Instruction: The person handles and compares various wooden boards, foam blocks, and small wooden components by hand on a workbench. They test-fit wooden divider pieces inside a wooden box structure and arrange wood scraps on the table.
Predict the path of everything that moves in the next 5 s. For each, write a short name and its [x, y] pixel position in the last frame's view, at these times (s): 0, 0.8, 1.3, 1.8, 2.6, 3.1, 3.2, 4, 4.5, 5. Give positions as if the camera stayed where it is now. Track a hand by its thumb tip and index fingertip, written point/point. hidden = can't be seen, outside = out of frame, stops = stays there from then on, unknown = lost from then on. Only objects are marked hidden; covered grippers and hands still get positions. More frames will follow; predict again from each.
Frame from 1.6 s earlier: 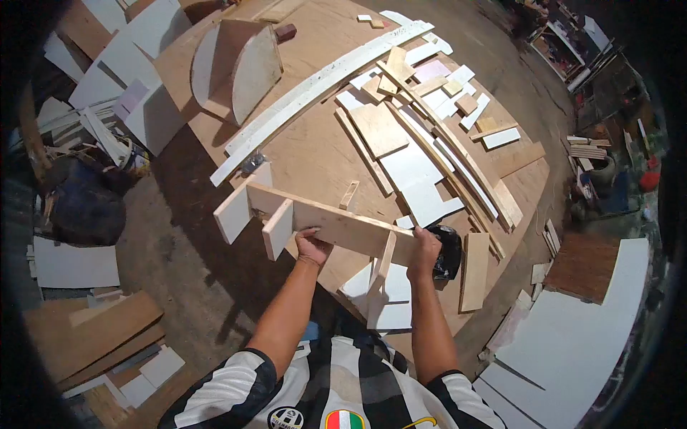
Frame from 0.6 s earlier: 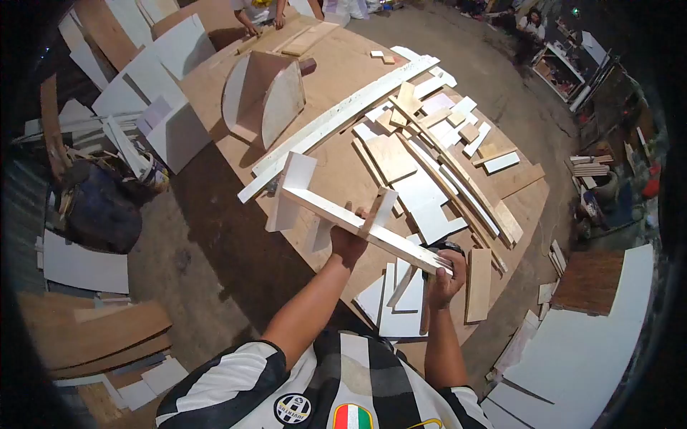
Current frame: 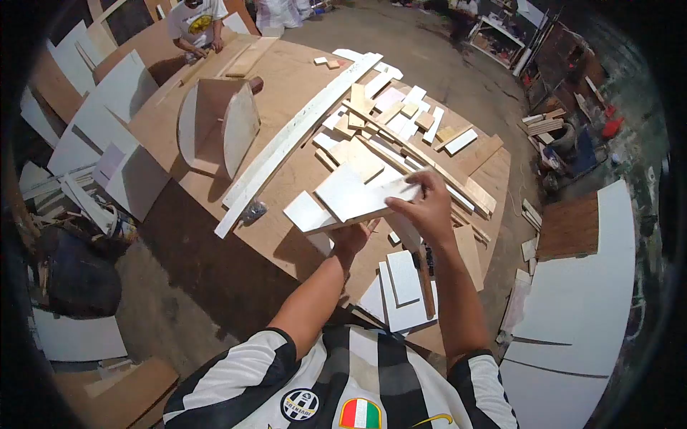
wooden shelf assembly with white dividers: [354, 207] [319, 215] [331, 207] [326, 214] stops
small white rectangular board: [404, 277] [404, 277] [404, 277] [404, 277] [404, 277] [404, 277] [404, 277] [404, 277] [404, 278] [402, 306]
left hand: [337, 207]/[357, 197] [290, 203]/[292, 197] [295, 211]/[298, 210] [297, 222]/[301, 227] [293, 327]/[297, 329] [367, 315]/[366, 317] [383, 310]/[379, 307] [369, 288]/[366, 293] [383, 291]/[382, 295] [377, 295]/[380, 292]
right hand: [393, 201]/[411, 182] [307, 209]/[320, 156] [357, 234]/[393, 199] [370, 228]/[383, 211] [427, 334]/[426, 327] [420, 327]/[428, 316] [412, 322]/[422, 310] [406, 233]/[422, 207] [394, 309]/[402, 281] [427, 317]/[414, 307]

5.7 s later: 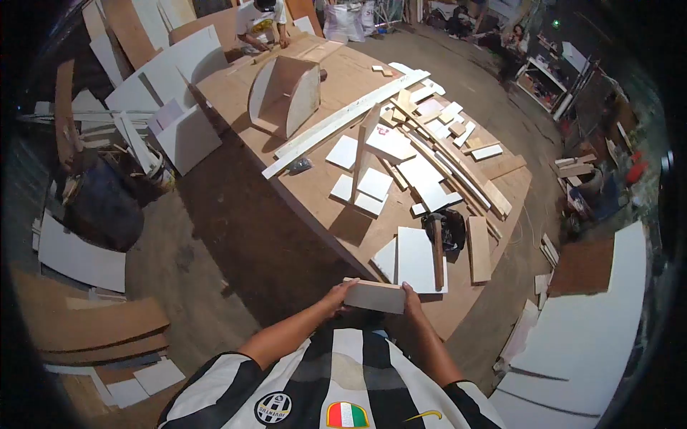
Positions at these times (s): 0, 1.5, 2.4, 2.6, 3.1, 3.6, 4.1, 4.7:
small white rectangular board: [375, 296] [316, 245] [366, 112] stops
left hand: [357, 278]/[359, 287] [293, 241]/[296, 230] [350, 108]/[360, 108] [357, 110]/[362, 111] [358, 113]/[362, 115] [356, 113]/[362, 116] [366, 110]/[371, 113] [368, 112]/[372, 117]
right hand: [405, 282]/[390, 290] [320, 263]/[361, 234] [372, 132]/[385, 101] [372, 133]/[384, 104] [372, 133]/[382, 103] [367, 131]/[375, 97] stops

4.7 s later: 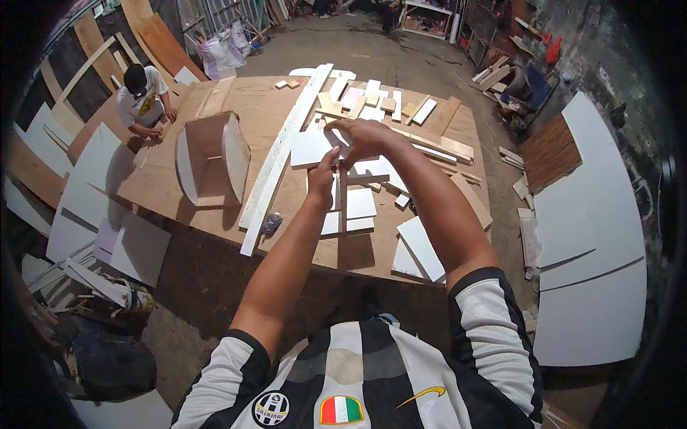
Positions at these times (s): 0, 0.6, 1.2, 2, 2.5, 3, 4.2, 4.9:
left hand: [338, 148]/[338, 148] [339, 148]/[341, 150] [341, 147]/[341, 149] [340, 147]/[341, 147] [342, 149]/[341, 149] [339, 147]/[337, 145] [333, 154]/[346, 164] [334, 145]/[339, 151]
right hand: [349, 171]/[330, 128] [350, 171]/[331, 129] [353, 171]/[334, 128] [352, 171]/[348, 120] [381, 213]/[400, 185] [350, 170]/[334, 131] stops

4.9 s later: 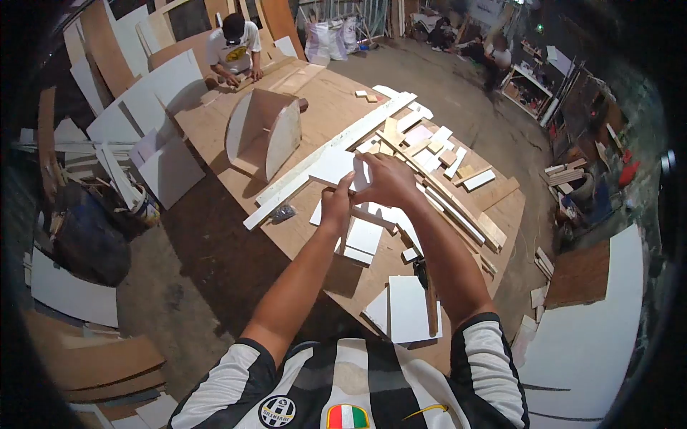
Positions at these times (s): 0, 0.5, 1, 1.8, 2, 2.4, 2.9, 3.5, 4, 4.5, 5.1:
wooden shelf assembly with white dividers: [357, 222] [357, 222] [357, 222] [357, 222] [357, 222] [357, 222] [357, 222] [357, 222] [357, 222] [355, 205] [363, 190]
small white rectangular board: [343, 172] [343, 170] [343, 174] [305, 183] [293, 262] [351, 333] [384, 310] [389, 301] [396, 299] [399, 304] [402, 311]
left hand: [351, 172]/[356, 180] [352, 173]/[355, 176] [352, 174]/[351, 175] [305, 191]/[318, 177] [296, 291]/[301, 279] [358, 353]/[354, 347] [390, 322]/[388, 324] [395, 301]/[394, 306] [354, 280]/[351, 278] [353, 254]/[349, 248] [351, 236]/[350, 226]
right hand: [356, 201]/[363, 156] [363, 205]/[369, 153] [434, 313]/[440, 311] [446, 367]/[451, 363] [431, 367]/[437, 361] [386, 352]/[385, 345] [414, 323]/[410, 319] [418, 311]/[416, 305] [389, 290]/[399, 277] [338, 241]/[350, 241] [353, 232]/[357, 225]

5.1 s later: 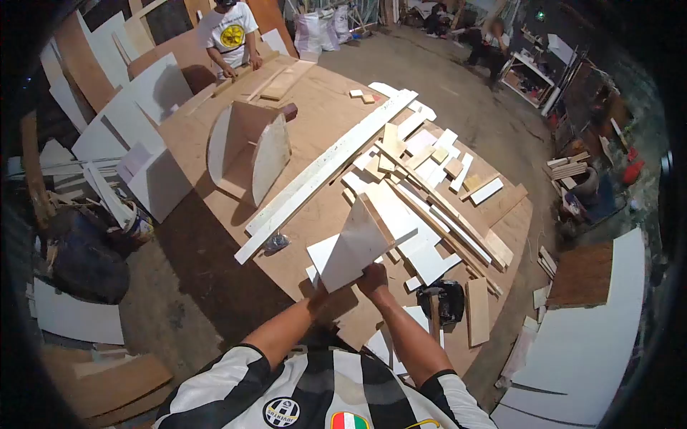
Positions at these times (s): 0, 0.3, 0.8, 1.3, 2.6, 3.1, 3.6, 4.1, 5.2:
wooden shelf assembly with white dividers: [363, 238] [338, 197] [316, 169] [313, 172] stops
small white rectangular board: [401, 349] [401, 349] [401, 349] [401, 349] [401, 349] [419, 326] [425, 327] stops
wide white panel: [416, 330] [416, 330] [416, 330] [416, 330] [407, 337] [411, 342] [413, 347] [414, 338] [414, 338]
long board, white on one face and bare wood on the other: [479, 311] [479, 311] [479, 311] [479, 311] [479, 311] [479, 311] [479, 311] [479, 308] [461, 315]
left hand: [351, 279]/[349, 267] [342, 228]/[341, 219] [326, 197]/[330, 193] [314, 199]/[321, 195] [393, 318]/[385, 311] [395, 325]/[391, 333] [400, 334]/[394, 330] [465, 314]/[462, 315] [462, 304]/[454, 303]
right hand: [352, 274]/[356, 265] [344, 232]/[347, 220] [327, 195]/[328, 187] [323, 198]/[322, 189] [406, 345]/[425, 332] [415, 346]/[436, 328] [438, 351]/[458, 343] [468, 327]/[488, 318] [473, 332]/[469, 329]

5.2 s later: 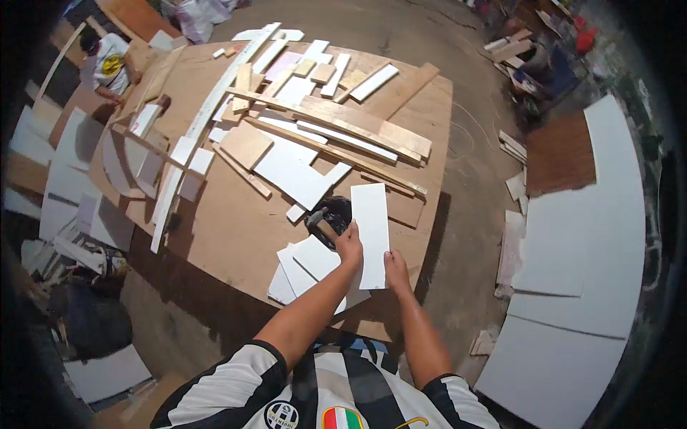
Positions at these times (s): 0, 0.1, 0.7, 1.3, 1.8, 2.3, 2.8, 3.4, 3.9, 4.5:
long board, white on one face and bare wood on the other: [370, 235] [361, 237] [289, 252] [211, 194] [194, 166] [227, 225] [232, 243] [234, 241] [239, 233] [241, 222]
left hand: [355, 222]/[353, 222] [341, 223]/[343, 228] [262, 232]/[274, 235] [205, 194]/[199, 189] [193, 178]/[185, 170] [216, 221]/[217, 218] [225, 241]/[227, 237] [246, 252]/[234, 232] [249, 225]/[238, 212] [227, 164]/[225, 164]
right hand: [385, 254]/[383, 251] [377, 252]/[376, 253] [296, 258]/[301, 248] [226, 208]/[228, 200] [208, 179]/[210, 173] [237, 237]/[244, 231] [238, 260]/[246, 247] [247, 267]/[254, 255] [249, 224]/[256, 208] [234, 160]/[243, 140]

